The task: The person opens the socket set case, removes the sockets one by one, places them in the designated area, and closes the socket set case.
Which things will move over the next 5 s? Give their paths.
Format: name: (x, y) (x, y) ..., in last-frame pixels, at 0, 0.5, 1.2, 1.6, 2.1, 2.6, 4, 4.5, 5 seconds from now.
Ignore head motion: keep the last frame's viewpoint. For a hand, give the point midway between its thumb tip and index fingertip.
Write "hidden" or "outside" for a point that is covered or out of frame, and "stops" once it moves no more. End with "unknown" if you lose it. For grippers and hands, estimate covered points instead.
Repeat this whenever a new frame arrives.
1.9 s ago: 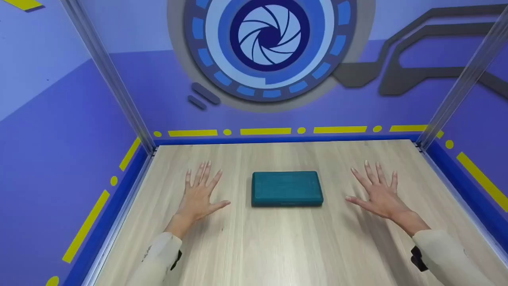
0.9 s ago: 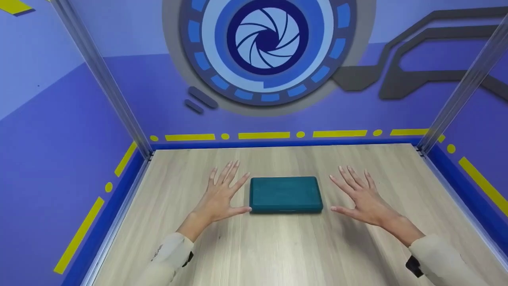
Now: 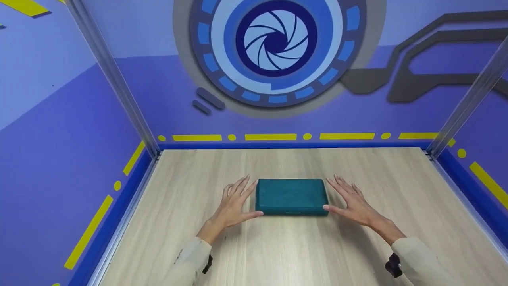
left hand: (262, 199) (265, 204) (270, 202) (271, 206) (274, 209) (272, 201) stops
right hand: (328, 195) (319, 205) (318, 203) (318, 207) (320, 207) (323, 198) (300, 201) (302, 194) (304, 198)

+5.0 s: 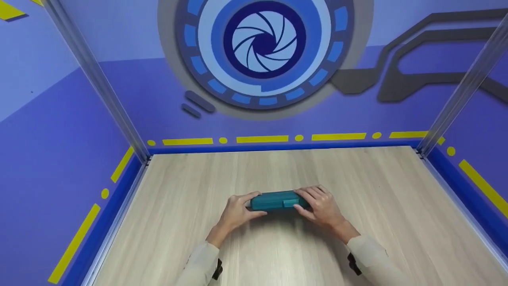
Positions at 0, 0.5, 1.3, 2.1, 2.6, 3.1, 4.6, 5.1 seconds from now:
teal plastic socket set case: (287, 200) (288, 203) (290, 212) (288, 211) (287, 210) (287, 204) (287, 197) (288, 202)
left hand: (267, 205) (265, 209) (262, 217) (260, 209) (255, 196) (254, 195) (259, 197) (261, 201)
right hand: (296, 201) (312, 201) (319, 216) (321, 210) (319, 191) (319, 179) (320, 188) (319, 196)

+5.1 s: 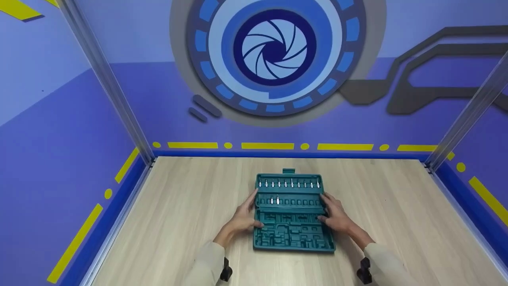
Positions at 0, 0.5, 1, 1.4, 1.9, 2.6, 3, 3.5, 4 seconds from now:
left hand: (263, 209) (264, 213) (263, 216) stops
right hand: (323, 207) (321, 212) (320, 213) (320, 213) (300, 202) (280, 203) stops

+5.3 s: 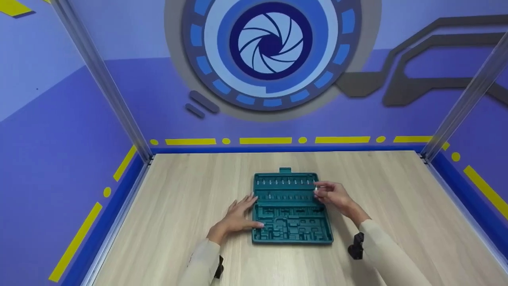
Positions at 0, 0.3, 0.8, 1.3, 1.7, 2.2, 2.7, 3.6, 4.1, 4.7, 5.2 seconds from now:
small silver bit socket: (316, 189) (330, 191) (336, 201) stops
small silver bit socket: (270, 197) (270, 197) (270, 197) (270, 197) (270, 197) (270, 197) (270, 197) (270, 197) (270, 196) (269, 195) (285, 185)
right hand: (318, 190) (332, 192) (336, 204) (335, 204) (336, 204) (344, 201) (313, 187) (277, 198) (272, 196) (271, 197) (287, 185)

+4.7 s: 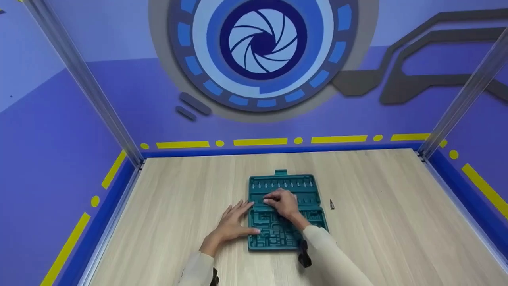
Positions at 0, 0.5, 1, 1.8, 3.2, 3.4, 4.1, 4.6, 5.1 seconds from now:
small silver bit socket: (265, 199) (281, 189) (321, 183) (348, 202) (335, 205) stops
right hand: (267, 201) (284, 189) (325, 179) (350, 204) (340, 210) (340, 211) (327, 188) (313, 186) (312, 185)

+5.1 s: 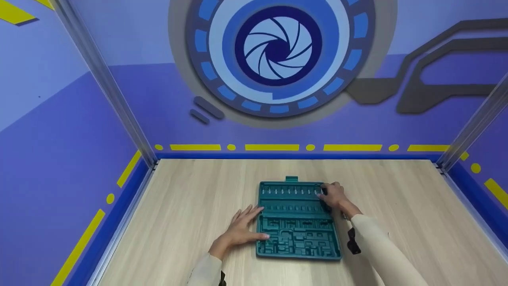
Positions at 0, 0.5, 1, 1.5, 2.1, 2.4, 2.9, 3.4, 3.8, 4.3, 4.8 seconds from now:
small silver bit socket: (321, 191) (322, 192) (323, 192) (324, 192) (323, 193) (324, 194) (323, 191) (330, 189) (350, 195) (361, 208) (352, 214)
right hand: (323, 193) (323, 193) (324, 194) (325, 196) (325, 195) (326, 194) (326, 192) (335, 187) (351, 192) (363, 209) (356, 216)

